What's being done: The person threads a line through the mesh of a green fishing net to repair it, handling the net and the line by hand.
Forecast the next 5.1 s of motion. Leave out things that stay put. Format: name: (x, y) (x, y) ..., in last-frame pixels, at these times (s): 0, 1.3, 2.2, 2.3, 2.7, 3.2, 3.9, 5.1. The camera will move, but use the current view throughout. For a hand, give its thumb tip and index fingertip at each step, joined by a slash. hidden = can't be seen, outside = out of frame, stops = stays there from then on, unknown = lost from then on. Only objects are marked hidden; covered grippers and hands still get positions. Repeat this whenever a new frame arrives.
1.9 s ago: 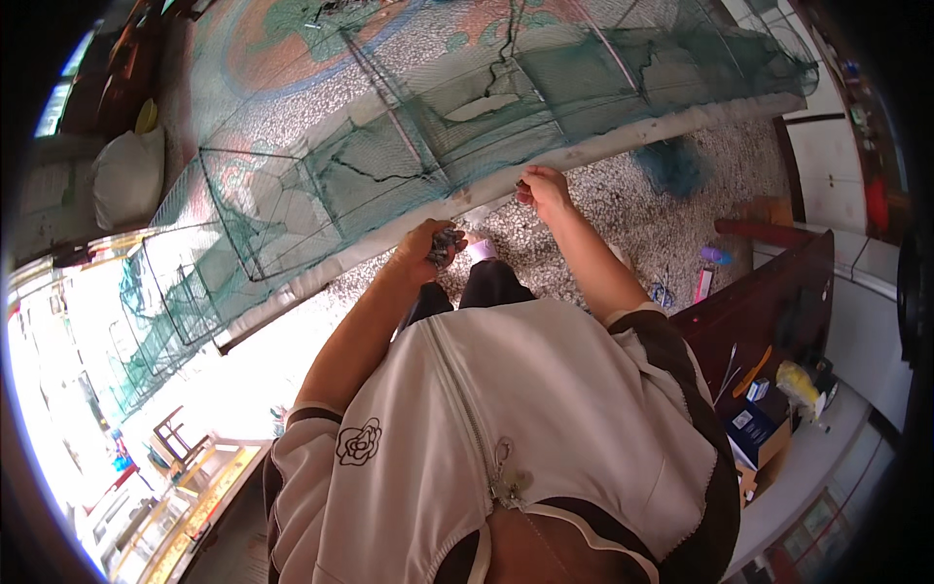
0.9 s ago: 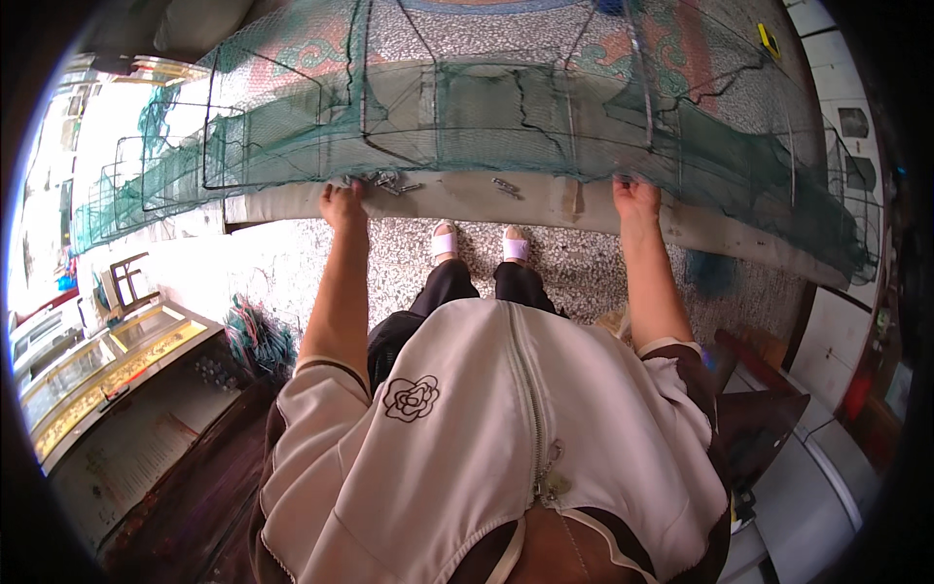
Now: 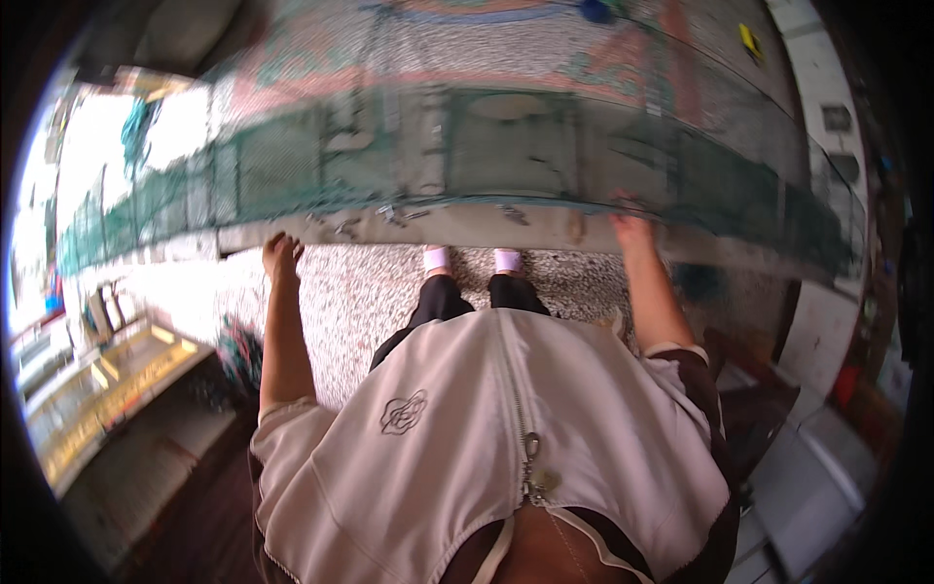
long green mesh fishing trap net: (460, 128) (854, 264) stops
slim gray netting needle with line: hidden hidden (848, 252) (854, 258) (874, 285) hidden hidden hidden
single small metal sinker: hidden hidden (811, 288) (816, 283) (831, 268) (835, 258) (829, 258) hidden
left hand: (290, 237)/(284, 229) (730, 304)/(733, 293) (811, 294)/(810, 287) (816, 291)/(814, 282) (831, 274)/(829, 265) (835, 265)/(833, 255) (831, 260)/(830, 254) (824, 257)/(822, 248)
right hand: (622, 194)/(626, 189) (792, 306)/(793, 294) (845, 247)/(846, 246) (851, 252)/(852, 250) (884, 275)/(881, 269) (898, 276)/(894, 268) (904, 281)/(903, 267) unknown

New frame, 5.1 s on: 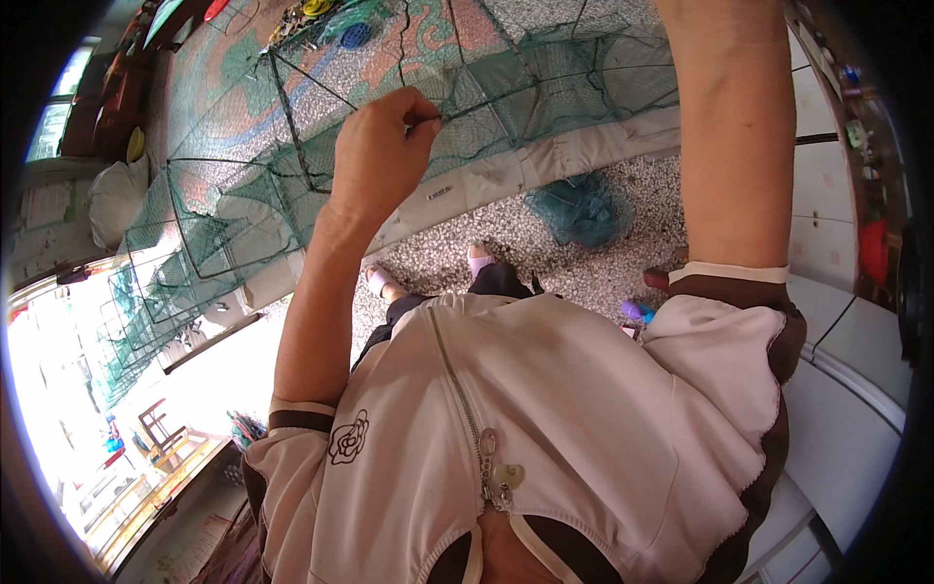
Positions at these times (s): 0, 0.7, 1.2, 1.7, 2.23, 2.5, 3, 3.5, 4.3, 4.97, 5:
slim gray netting needle with line: hidden hidden (523, 147) (488, 154) (431, 127) (405, 11) (452, 21) (472, 26) (453, 26) (472, 40) (469, 39)
single small metal sinker: hidden (404, 113) (389, 98) hidden hidden hidden hidden (387, 122) hidden hidden hidden
left hand: (434, 125)/(427, 114) (438, 102)/(442, 106) (376, 68)/(397, 78) (409, 90)/(418, 102) (384, 77)/(403, 83) (438, 122)/(453, 120) (406, 97)/(420, 97) (374, 114)/(386, 109) (415, 131)/(416, 117) (424, 137)/(428, 128) (424, 137)/(428, 128)

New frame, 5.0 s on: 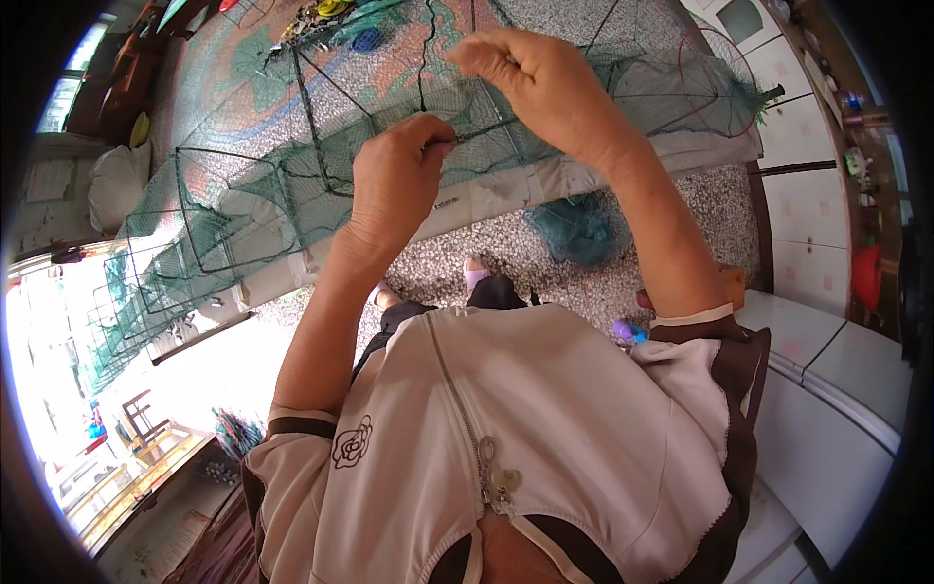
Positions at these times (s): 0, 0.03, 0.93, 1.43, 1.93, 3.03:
slim gray netting needle with line: (504, 55) (502, 54) (387, 5) (233, 157) (266, 22) (478, 149)
left hand: (443, 146)/(447, 137) (442, 146)/(447, 137) (452, 142)/(454, 132) (447, 137)/(443, 131) (463, 132)/(464, 128) (447, 135)/(441, 142)
right hand: (455, 57)/(471, 64) (467, 41)/(473, 56) unknown

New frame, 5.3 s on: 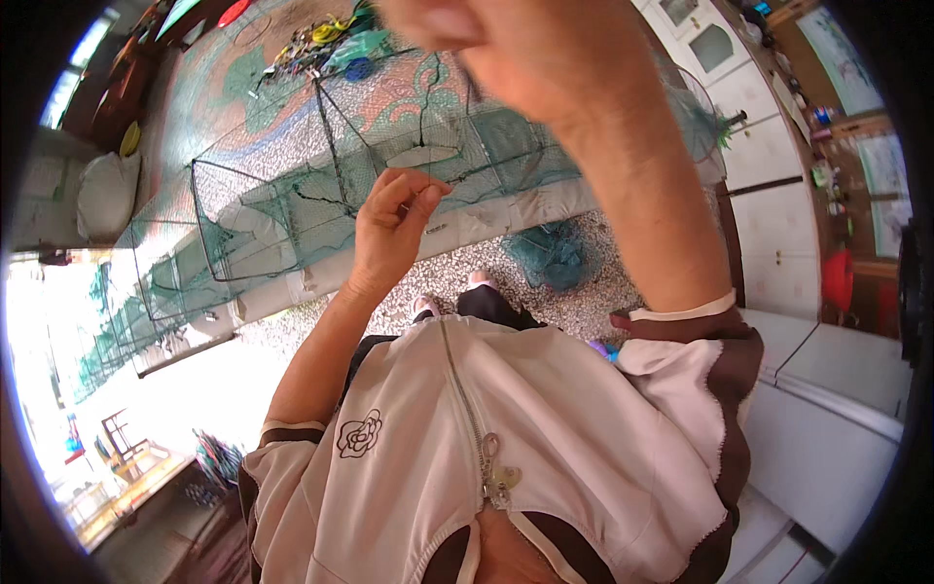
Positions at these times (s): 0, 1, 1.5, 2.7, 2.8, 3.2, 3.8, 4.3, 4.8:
slim gray netting needle with line: (468, 77) (443, 183) (439, 201) (522, 0) (530, 57) (488, 99) (449, 144) (436, 172) (431, 206)
left hand: (437, 193)/(441, 191) (414, 220)/(427, 218) (424, 223)/(437, 228) (433, 185)/(435, 174) (431, 186)/(434, 165) (441, 188)/(435, 175) (385, 216)/(395, 214) (411, 222)/(423, 226) (407, 245)/(416, 247)
right hand: outside (448, 164)/(453, 162) (452, 204)/(439, 207) (534, 30)/(503, 19) outside outside (459, 120)/(455, 126) (442, 164)/(439, 166) (440, 211)/(432, 205)

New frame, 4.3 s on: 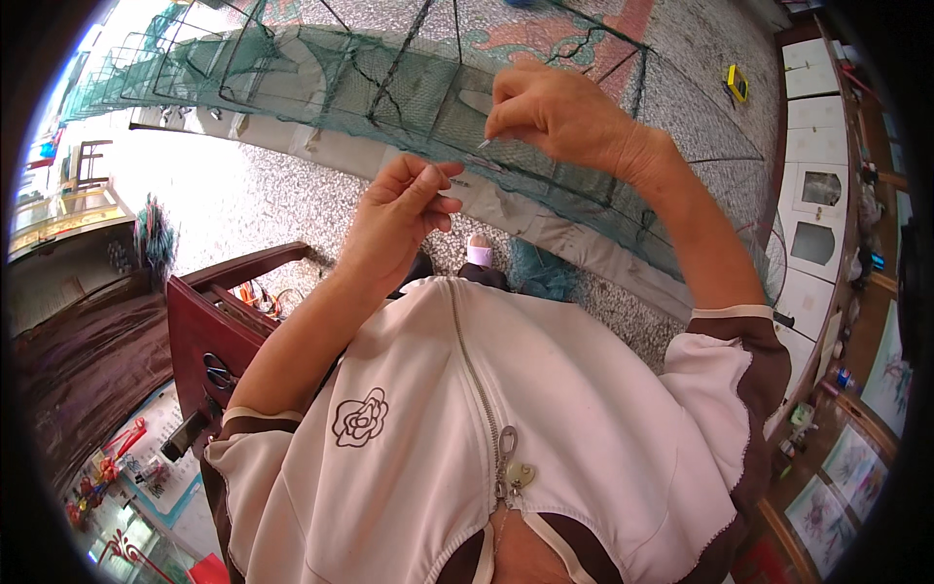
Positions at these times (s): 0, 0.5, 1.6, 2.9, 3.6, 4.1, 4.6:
slim gray netting needle with line: (493, 137) (461, 166) hidden (497, 135) (454, 146) hidden hidden
left hand: (429, 167)/(438, 180) (412, 184)/(419, 192) (470, 139)/(481, 132) (427, 172)/(437, 186) (451, 157)/(453, 159) (464, 143)/(485, 125) (416, 136)/(426, 142)
right hand: (505, 134)/(502, 134) (465, 177)/(462, 167) unknown

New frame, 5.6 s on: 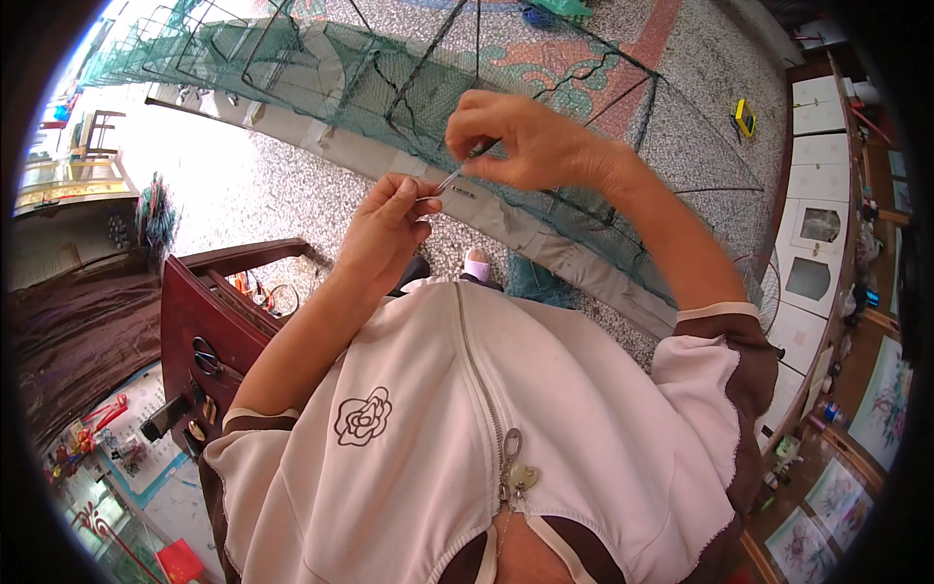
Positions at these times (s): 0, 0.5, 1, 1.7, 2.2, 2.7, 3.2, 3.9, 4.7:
slim gray netting needle with line: (467, 164) (468, 142) (755, 39) (478, 139) (448, 167) (523, 87) (492, 112) (476, 127) (460, 20)
left hand: (410, 181)/(418, 190) (468, 200)/(466, 168) (439, 137)/(456, 147) (411, 163)/(421, 175) (393, 177)/(404, 184) (469, 211)/(474, 165) (386, 131)/(402, 137) (397, 161)/(410, 171) (444, 176)/(445, 171)
right hand: (470, 175)/(470, 164) (441, 121)/(439, 118) unknown

